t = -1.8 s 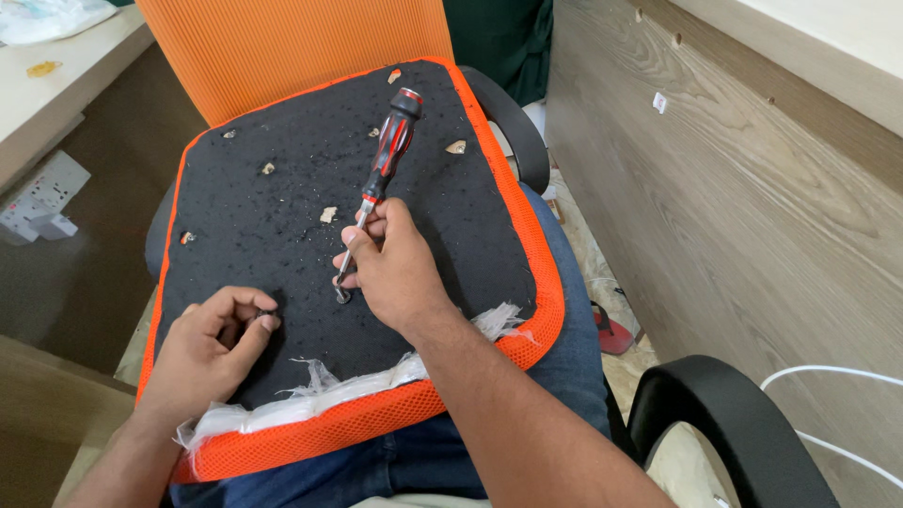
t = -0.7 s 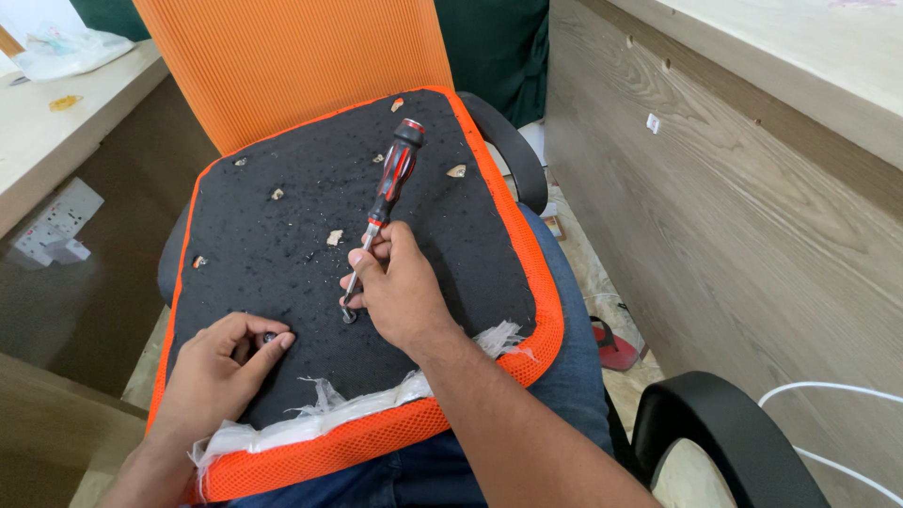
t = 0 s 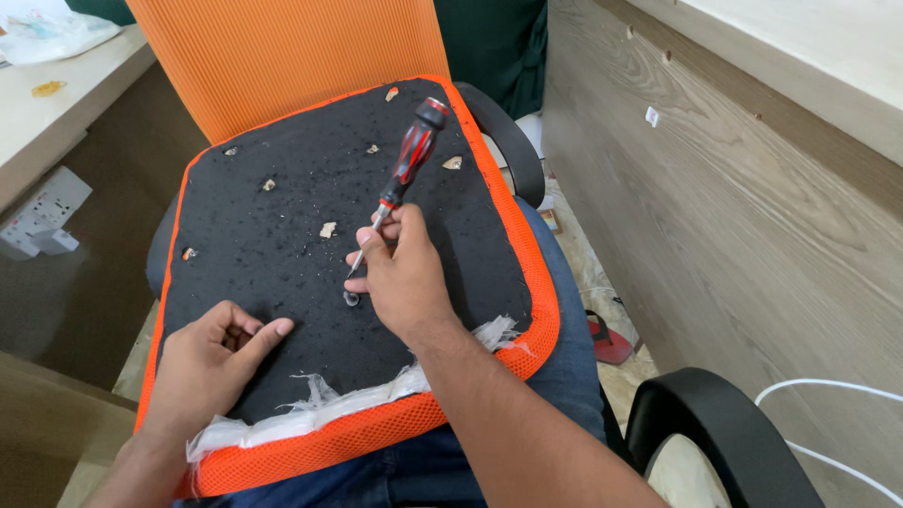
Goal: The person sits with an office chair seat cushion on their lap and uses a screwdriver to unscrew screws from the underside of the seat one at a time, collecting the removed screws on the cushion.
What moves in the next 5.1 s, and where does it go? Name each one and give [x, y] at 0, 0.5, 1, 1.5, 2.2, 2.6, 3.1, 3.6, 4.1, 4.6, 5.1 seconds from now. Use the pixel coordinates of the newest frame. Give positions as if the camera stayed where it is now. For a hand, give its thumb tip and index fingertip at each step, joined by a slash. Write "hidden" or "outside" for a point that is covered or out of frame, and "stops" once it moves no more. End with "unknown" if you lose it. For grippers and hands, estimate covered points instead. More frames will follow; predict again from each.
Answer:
black screw: [351, 298] [326, 354] stops
left hand: [282, 332]/[257, 339] [282, 335]/[253, 346] [282, 338]/[260, 340] [282, 329]/[271, 330] [272, 334]/[264, 329] [275, 336]/[276, 328] [261, 328]/[269, 321] [266, 328]/[268, 318] [277, 336]/[265, 336] [261, 338]/[266, 304] [271, 333]/[268, 314]

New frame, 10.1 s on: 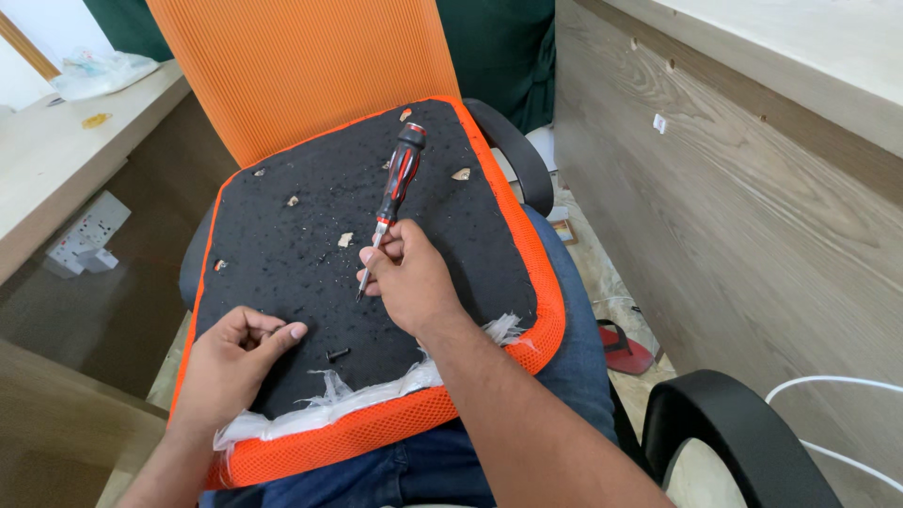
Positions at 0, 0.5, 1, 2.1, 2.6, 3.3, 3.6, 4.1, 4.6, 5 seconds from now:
red and black screwdriver: [388, 207] [384, 210] [382, 208] [383, 211] [381, 212] [418, 182] [419, 184] [421, 191] [428, 190] [432, 190]
left hand: [294, 331]/[281, 334] [291, 333]/[278, 338] [288, 336]/[283, 327] [282, 343]/[279, 315] [298, 336]/[284, 345] [289, 335]/[284, 339] [295, 331]/[286, 331] [276, 342]/[277, 334] [270, 343]/[277, 339] [284, 336]/[285, 328]
right hand: [364, 250]/[372, 245] [360, 253]/[366, 248] [357, 250]/[365, 247] [360, 254]/[368, 249] [358, 254]/[365, 252] [406, 236]/[407, 227] [407, 241]/[407, 230] [403, 248]/[404, 234] [410, 243]/[410, 234] [412, 240]/[413, 231]

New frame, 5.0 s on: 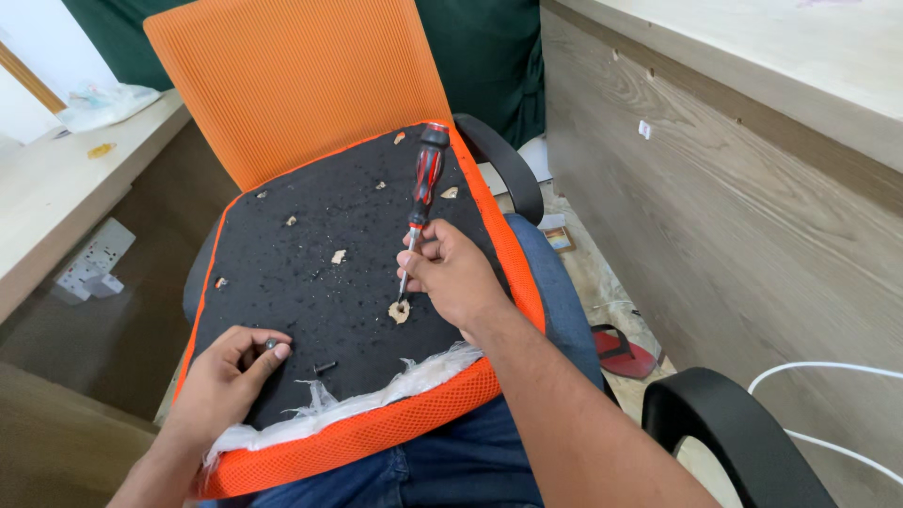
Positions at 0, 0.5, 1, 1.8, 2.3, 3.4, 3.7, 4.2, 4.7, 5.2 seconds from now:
red and black screwdriver: [420, 207] [412, 211] [415, 210] [419, 211] [418, 211] [422, 209] [422, 210] [374, 224] [361, 232] [361, 230]
black screw: [271, 343] [270, 346] [275, 346] [247, 347] [386, 301] [393, 309] hidden hidden hidden hidden
left hand: [282, 353]/[284, 346] [279, 355]/[281, 350] [282, 357]/[280, 329] [268, 346]/[266, 336] [405, 311]/[405, 292] [402, 323]/[394, 306] [410, 317]/[396, 301] [399, 319]/[382, 312] stops
right hand: [403, 255]/[404, 247] [398, 259]/[398, 250] [399, 258]/[401, 247] [401, 257]/[403, 247] [404, 260]/[403, 248] [408, 259]/[406, 249] [405, 257]/[405, 247] [381, 279]/[377, 264] [378, 288]/[388, 285] [381, 285]/[371, 284]

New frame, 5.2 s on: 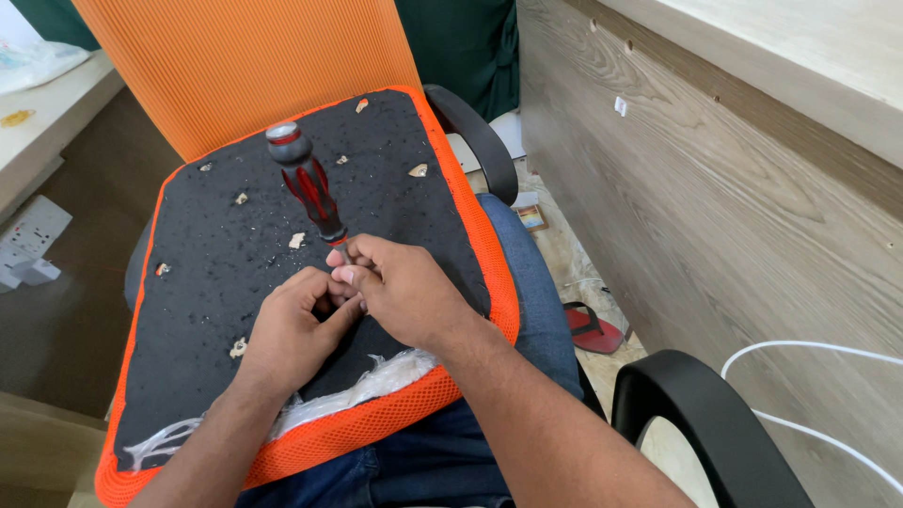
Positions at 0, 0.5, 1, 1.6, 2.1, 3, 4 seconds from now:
red and black screwdriver: [322, 210] [329, 211] [328, 207] [329, 202] [328, 204] [345, 209] [344, 202]
left hand: [362, 306]/[350, 302] [364, 308]/[347, 308] [360, 303]/[347, 298] [357, 305]/[346, 300] [326, 334]/[326, 316] [264, 361]/[259, 352] [244, 354]/[232, 344]
right hand: [345, 270]/[335, 269] [344, 273]/[347, 269] [354, 263]/[344, 260] stops

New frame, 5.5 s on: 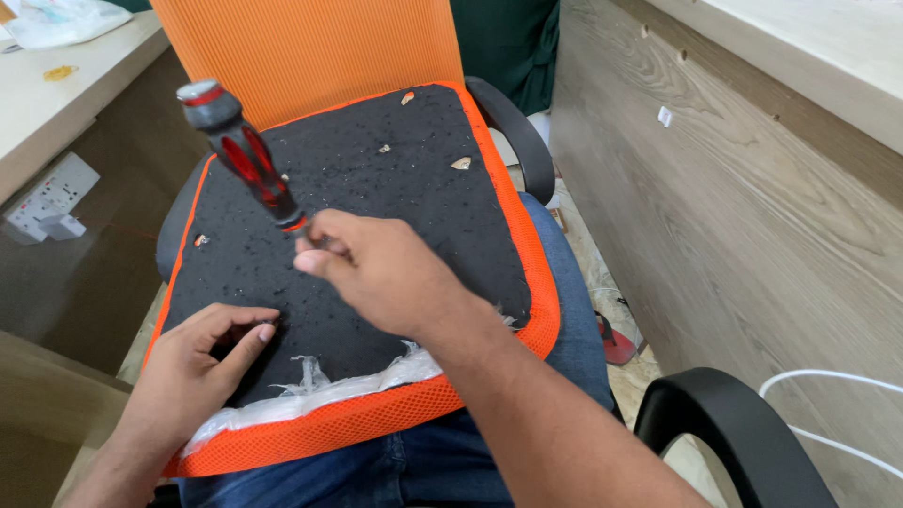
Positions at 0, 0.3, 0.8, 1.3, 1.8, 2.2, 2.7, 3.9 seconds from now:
red and black screwdriver: [274, 196] [253, 231] [205, 244] [176, 264] [186, 250] [193, 255] [217, 254] [275, 268]
left hand: [268, 336]/[272, 318] [264, 333]/[264, 313] [260, 326]/[259, 314] [257, 326]/[260, 309] [263, 331]/[251, 326] [268, 334]/[261, 329] stops
right hand: [307, 263]/[314, 258] [248, 276]/[254, 273] [227, 293]/[223, 277] [213, 298]/[213, 286] [236, 302]/[234, 296] [250, 303]/[250, 294] [244, 301]/[243, 294] [252, 303]/[257, 315]

